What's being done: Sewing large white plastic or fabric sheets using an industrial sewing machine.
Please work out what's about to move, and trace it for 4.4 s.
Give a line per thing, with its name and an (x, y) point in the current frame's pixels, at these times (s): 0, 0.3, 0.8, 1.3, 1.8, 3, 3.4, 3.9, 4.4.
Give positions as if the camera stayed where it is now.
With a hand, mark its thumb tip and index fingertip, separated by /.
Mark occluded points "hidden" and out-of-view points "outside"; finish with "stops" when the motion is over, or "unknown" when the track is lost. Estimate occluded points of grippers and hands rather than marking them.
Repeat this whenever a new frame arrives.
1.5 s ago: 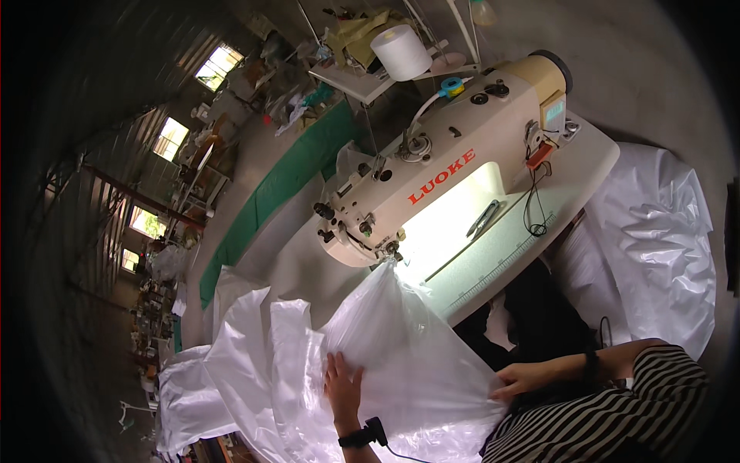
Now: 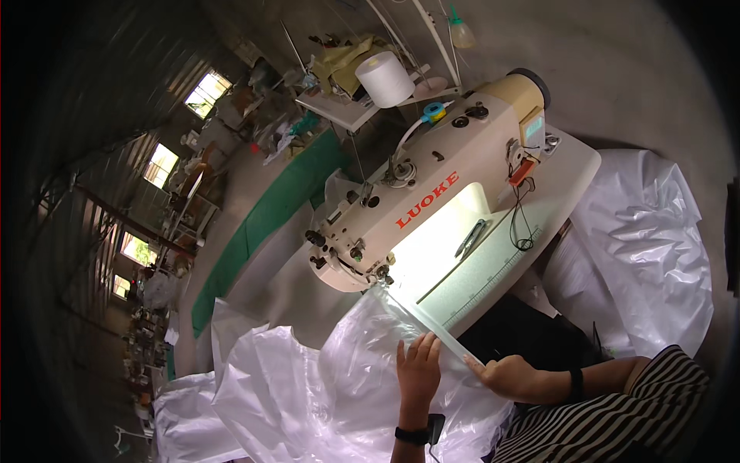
large translucent white plastic sheet: (353, 388) (347, 384) (347, 376) (356, 383) (353, 375) (348, 379) (337, 371) (323, 354) (325, 365)
left hand: (434, 350)/(435, 333) (422, 368)/(422, 348) (378, 378)/(354, 366) (339, 378)/(320, 366) (383, 412)/(377, 405) (485, 405)/(473, 384) (367, 367)/(342, 352) (337, 332)/(319, 318) (306, 412)/(288, 408)
right hand: (490, 374)/(469, 358) (469, 371)/(452, 350) (419, 340)/(409, 311) (512, 389)/(505, 397) (514, 390)/(509, 391) (508, 378)/(486, 354) (463, 377)/(445, 364) (419, 327)/(409, 307) (422, 415)/(414, 409)

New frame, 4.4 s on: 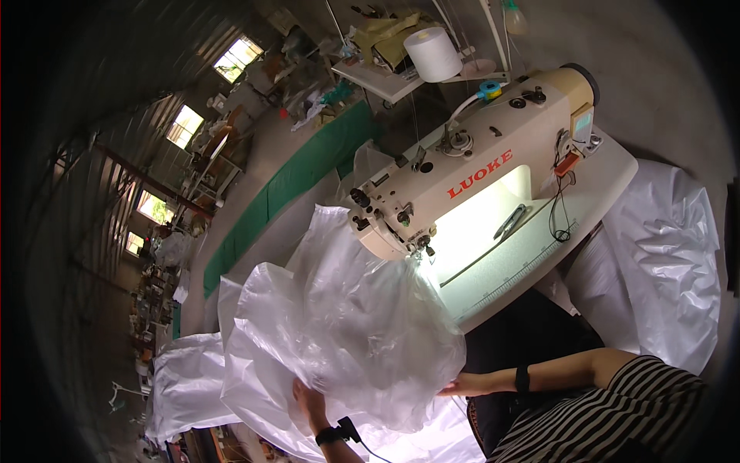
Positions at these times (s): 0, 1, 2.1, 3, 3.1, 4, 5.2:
large translucent white plastic sheet: (341, 336) (361, 336) (362, 343) (340, 332) (340, 333) (350, 341) (349, 341)
left hand: (314, 383)/(295, 377) (353, 341)/(333, 321) (436, 370)/(412, 357) (356, 316)/(349, 306) (358, 321)/(350, 311) (352, 345)/(338, 329) (475, 347)/(469, 343)
right hand: (435, 398)/(426, 391) (528, 387)/(523, 390) (513, 357)/(496, 336) (441, 313)/(438, 294) (444, 327)/(441, 308) (499, 358)/(499, 363) (483, 332)/(476, 325)

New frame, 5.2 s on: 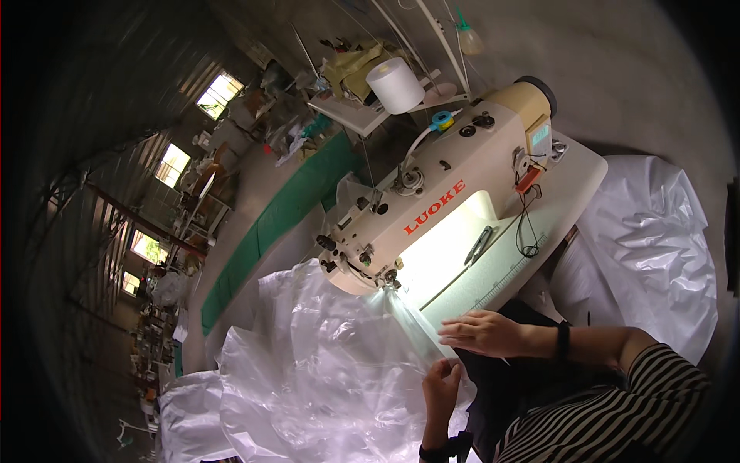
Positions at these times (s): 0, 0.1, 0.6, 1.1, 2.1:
large translucent white plastic sheet: (335, 370) (332, 371) (325, 371) (314, 341) (309, 361)
metal thread snips: (479, 245) (479, 245) (479, 245) (479, 245) (465, 252)
left hand: (457, 366)/(451, 363) (458, 367)/(452, 362) (430, 369)/(429, 352) (402, 335)/(401, 317) (387, 326)/(385, 306)
right hand: (460, 352)/(453, 346) (452, 346)/(443, 342) (435, 339)/(428, 335) (449, 296)/(440, 290) (469, 256)/(472, 252)

